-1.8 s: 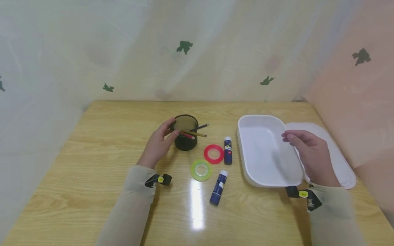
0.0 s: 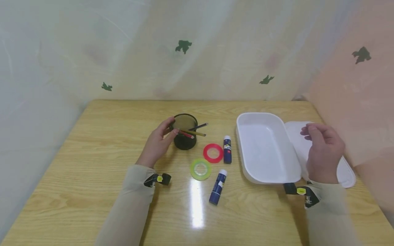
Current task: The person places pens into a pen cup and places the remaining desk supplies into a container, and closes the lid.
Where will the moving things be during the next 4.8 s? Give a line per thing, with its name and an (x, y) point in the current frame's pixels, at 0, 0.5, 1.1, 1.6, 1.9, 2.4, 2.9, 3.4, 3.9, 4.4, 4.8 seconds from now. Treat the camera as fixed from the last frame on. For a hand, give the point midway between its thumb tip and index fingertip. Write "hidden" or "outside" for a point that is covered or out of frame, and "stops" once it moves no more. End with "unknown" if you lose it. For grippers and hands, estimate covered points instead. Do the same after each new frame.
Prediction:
left hand: (177, 123) (177, 123) (177, 123) (176, 123) (176, 123) (175, 122) (172, 124) (171, 135) (178, 144) (194, 154) (204, 158)
right hand: (310, 125) (295, 131) (289, 135) stops

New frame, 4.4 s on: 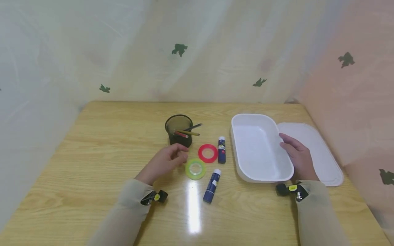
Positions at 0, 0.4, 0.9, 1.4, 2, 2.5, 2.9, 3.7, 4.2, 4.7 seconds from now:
blue glue stick with white end: (212, 186) (212, 186) (212, 186) (212, 186) (215, 187) (220, 190) (220, 190) (218, 191) (220, 196) (223, 199)
left hand: (189, 154) (198, 158) (210, 165) (219, 169) (220, 173) (223, 175) (223, 176) (224, 179) (220, 181) (218, 184)

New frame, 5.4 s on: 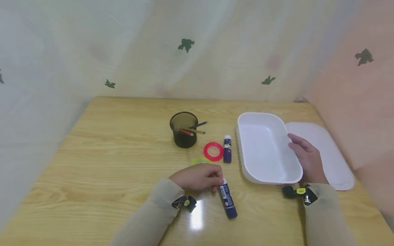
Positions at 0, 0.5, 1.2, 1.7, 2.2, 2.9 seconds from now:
blue glue stick with white end: (228, 199) (230, 197) (241, 192) (248, 185) (251, 178) (253, 178)
left hand: (223, 184) (224, 183) (230, 181) (234, 177) (236, 174) (237, 174)

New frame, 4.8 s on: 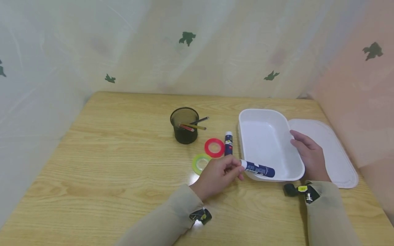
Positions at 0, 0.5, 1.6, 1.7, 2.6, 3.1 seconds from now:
blue glue stick with white end: (257, 168) (260, 168) (269, 171) stops
left hand: (244, 170) (247, 169) (259, 169) (258, 170) (259, 173) (258, 174)

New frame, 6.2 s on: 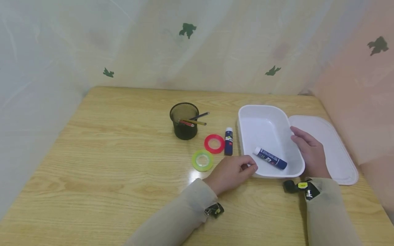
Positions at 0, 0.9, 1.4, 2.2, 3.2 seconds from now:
blue glue stick with white end: (228, 141) (228, 141) (228, 141) (229, 141) (231, 154)
left hand: (258, 169) (242, 152) (234, 145) (234, 150) (235, 152)

